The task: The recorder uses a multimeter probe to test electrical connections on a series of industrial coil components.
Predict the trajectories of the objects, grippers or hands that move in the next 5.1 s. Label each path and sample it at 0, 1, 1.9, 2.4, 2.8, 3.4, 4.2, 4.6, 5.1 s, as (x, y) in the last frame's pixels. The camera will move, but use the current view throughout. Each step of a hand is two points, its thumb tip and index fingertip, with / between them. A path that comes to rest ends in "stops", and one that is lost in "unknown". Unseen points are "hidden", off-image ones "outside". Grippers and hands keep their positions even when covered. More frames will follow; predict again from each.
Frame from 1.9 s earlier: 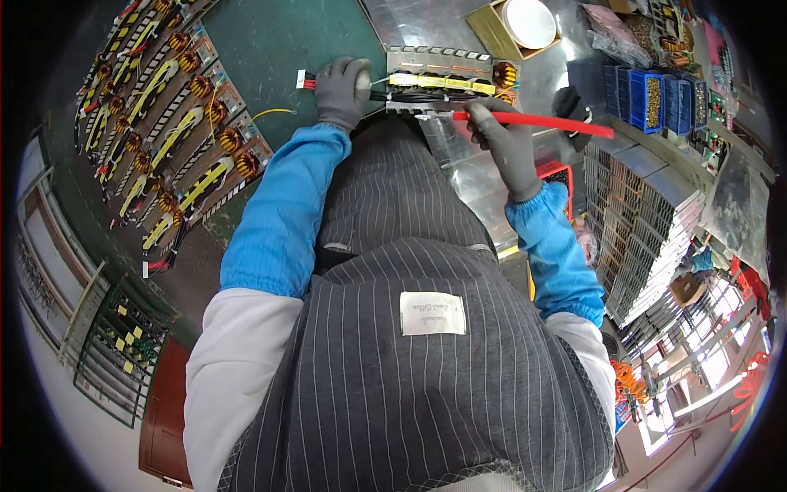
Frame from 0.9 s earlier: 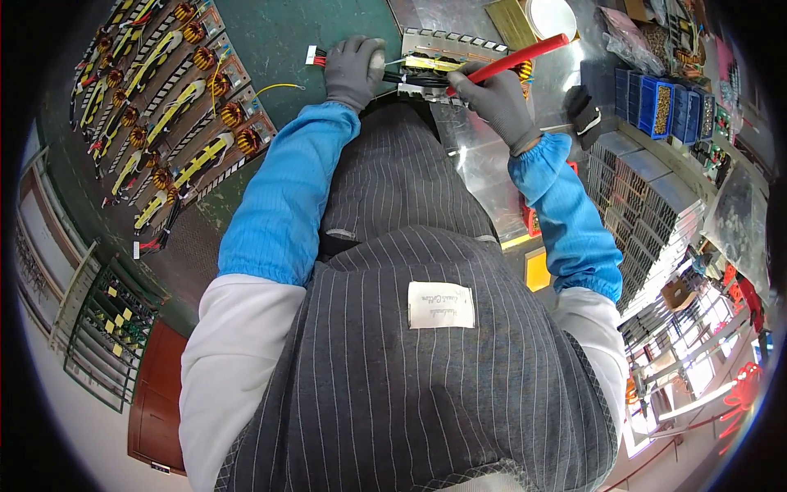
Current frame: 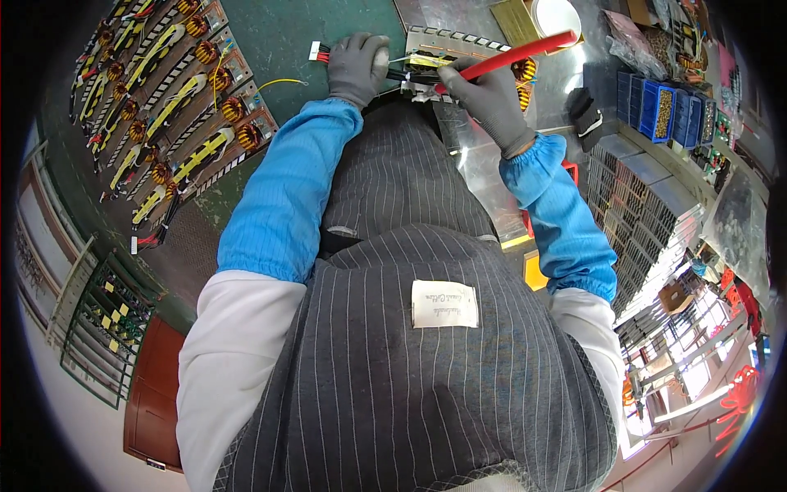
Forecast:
red-handled brush: (502, 60) (512, 79) (615, 175) (616, 188) (620, 199) (613, 174) (611, 160) (613, 147) (609, 167)
circuit board with coils and yellow transformers: (460, 64) (462, 66) (459, 64) (457, 62) (457, 59) outside outside outside outside
left hand: (386, 52)/(386, 39) (388, 52)/(389, 39) (418, 73)/(413, 39) (459, 41)/(479, 50) (457, 64)/(459, 55) outside outside outside outside
right hand: (438, 75)/(443, 80) (457, 80)/(460, 82) (589, 145)/(577, 140) (596, 158)/(584, 150) (605, 167)/(594, 157) (596, 144)/(583, 138) (585, 133)/(576, 129) (581, 115)/(570, 114) (581, 133)/(573, 130)

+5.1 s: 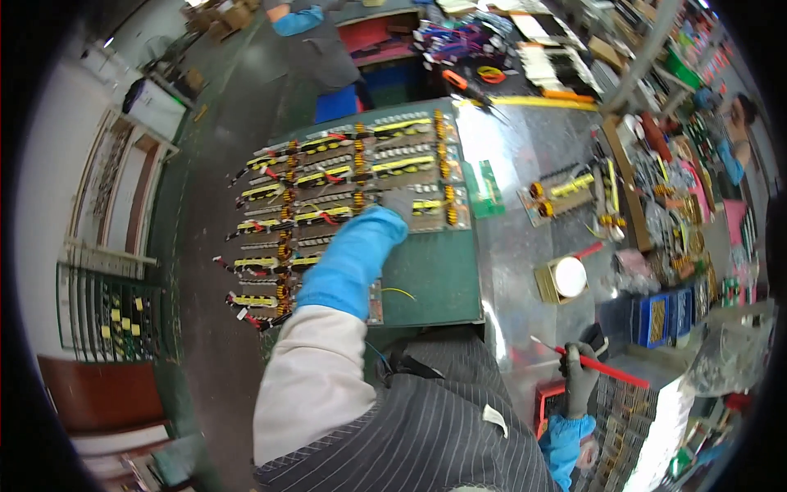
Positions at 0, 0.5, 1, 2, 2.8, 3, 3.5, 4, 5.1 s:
red-handled brush: (593, 364) (601, 372) (606, 392) (608, 373) (590, 298) (587, 309) (562, 319) (566, 359) (541, 355)
circuit board with coils and yellow transformers: (421, 209) (399, 200) stops
circuit board with coils and yellow transformers: (566, 191) (570, 182) (555, 194) (508, 289) (527, 320) (525, 319) (522, 319) (518, 322) (516, 321)
left hand: (404, 212)/(402, 197) (533, 205)/(537, 185) (542, 198)/(551, 169) (489, 276)/(499, 275) (495, 326)/(503, 302) (479, 316)/(483, 287) (475, 317)/(485, 291) (470, 324)/(483, 296) (466, 323)/(483, 296)
right hand: (572, 346)/(569, 345) (583, 354)/(578, 352) (591, 371)/(588, 368) (598, 348)/(599, 341) (575, 287)/(571, 285) (578, 293)/(576, 288) (560, 305)/(563, 289) (560, 336)/(569, 324) (537, 337)/(542, 326)

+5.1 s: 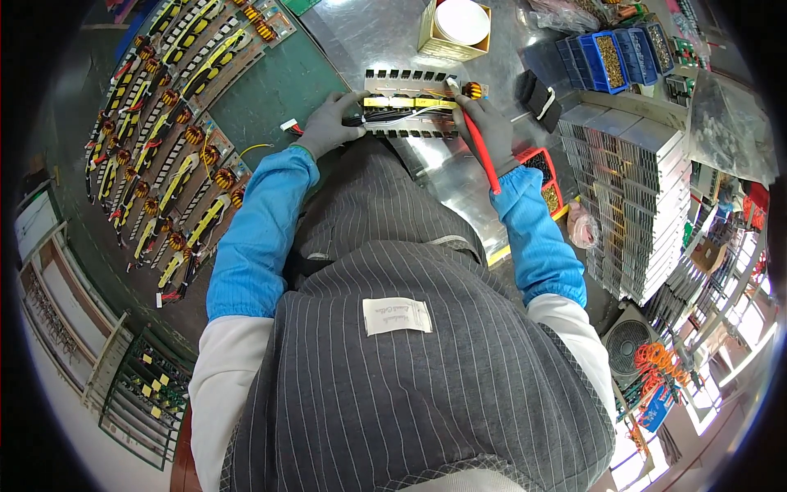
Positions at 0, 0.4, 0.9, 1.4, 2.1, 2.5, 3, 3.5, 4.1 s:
red-handled brush: (475, 133) (477, 139) (469, 132) (463, 128) (454, 125) (454, 118) (510, 60) (491, 77) (469, 119)
right hand: (458, 112)/(459, 96) (457, 110)/(460, 95) (449, 106)/(449, 92) (439, 104)/(437, 88) (430, 102)/(427, 84) (429, 98)/(427, 85) (484, 42)/(486, 29) (477, 55)/(472, 36) (435, 99)/(437, 84)

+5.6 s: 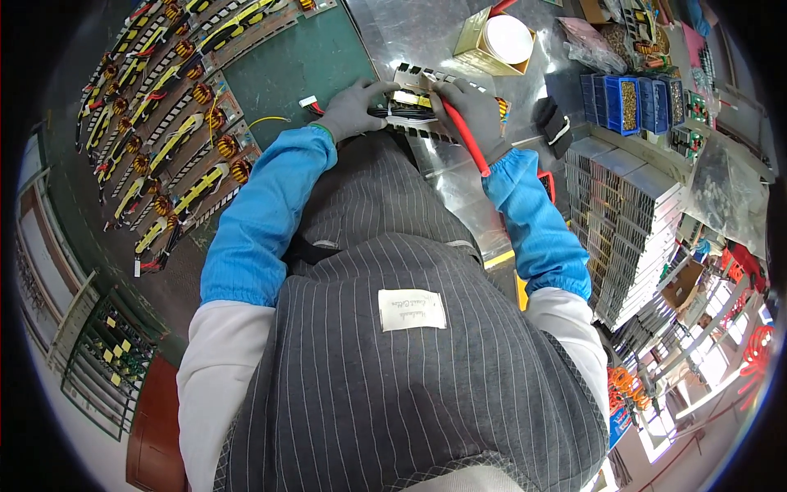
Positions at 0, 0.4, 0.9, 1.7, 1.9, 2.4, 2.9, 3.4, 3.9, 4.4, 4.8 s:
red-handled brush: (459, 122) (462, 123) (449, 119) (476, 117) (544, 118) (555, 73) (540, 91) (519, 105) (583, 157) (538, 114) (534, 109)
left hand: (381, 124)/(395, 85) (381, 125)/(397, 84) (382, 125)/(396, 85) (383, 124)/(399, 84) (395, 123)/(409, 85) (413, 124)/(423, 95) (410, 118)/(414, 89) (396, 122)/(401, 83) (381, 119)/(386, 81) stops
right hand: (434, 101)/(434, 83) (430, 96)/(430, 81) (425, 94)/(421, 76) (437, 88)/(438, 71) (518, 84)/(520, 67) (535, 52)/(527, 49) (523, 63)/(527, 52) (511, 90)/(509, 70) (565, 135)/(563, 134) (510, 105)/(504, 115) (499, 105)/(496, 114)

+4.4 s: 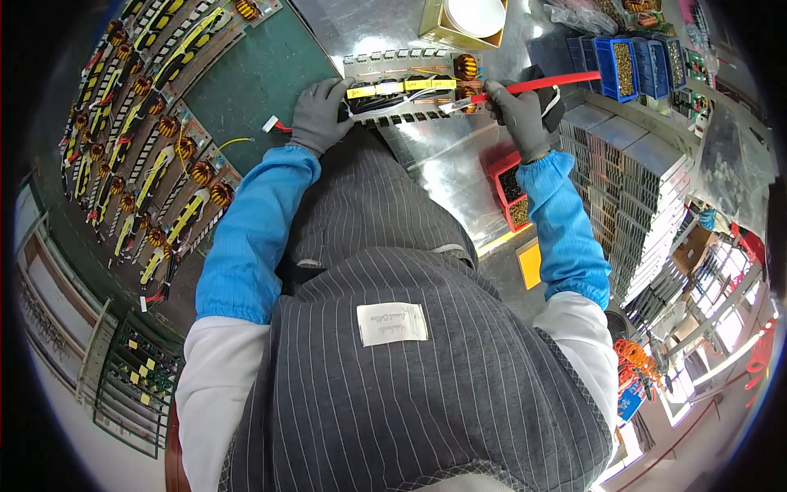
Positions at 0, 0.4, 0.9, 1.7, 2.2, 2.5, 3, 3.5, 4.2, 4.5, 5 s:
red-handled brush: (523, 87) (518, 82) (506, 70) (493, 68) (491, 73) (480, 67) (476, 74) (481, 77) (511, 103) (508, 106) (516, 94)
right hand: (490, 81)/(485, 92) (478, 83)/(477, 92) (476, 78)/(476, 89) (454, 78)/(459, 88) (447, 80)/(448, 87) (439, 79)/(445, 88) (431, 83)/(435, 89) (441, 93)/(443, 102) (470, 100)/(460, 105) (466, 99)/(457, 103) (475, 82)/(462, 88)

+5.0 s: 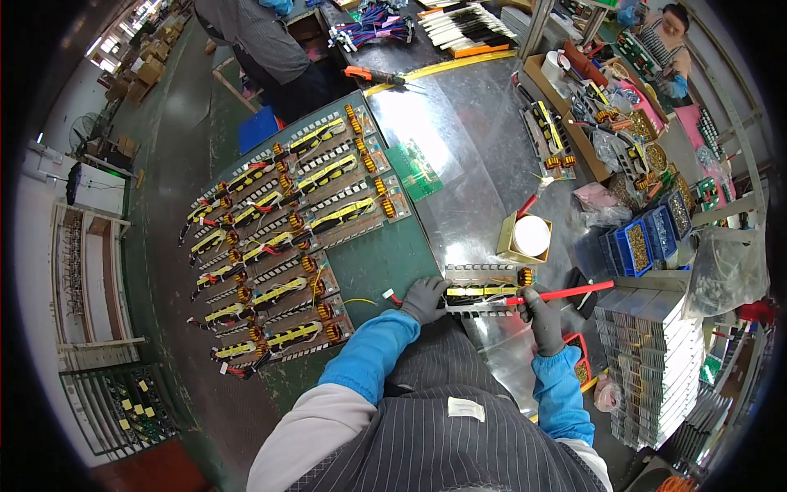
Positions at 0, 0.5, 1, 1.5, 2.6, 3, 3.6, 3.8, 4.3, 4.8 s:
red-handled brush: (553, 295) (553, 302) (534, 302) (514, 285) (508, 295) (498, 300) (495, 296) (494, 307) (560, 292) (551, 279)
right hand: (528, 289)/(520, 294) (533, 296)/(525, 299) (503, 301)/(502, 302) (484, 297)/(489, 299) (474, 311)/(478, 309) (464, 307)/(468, 306) (456, 308)/(460, 306) (462, 314)/(464, 310) (528, 299)/(529, 299) (523, 294)/(525, 298)

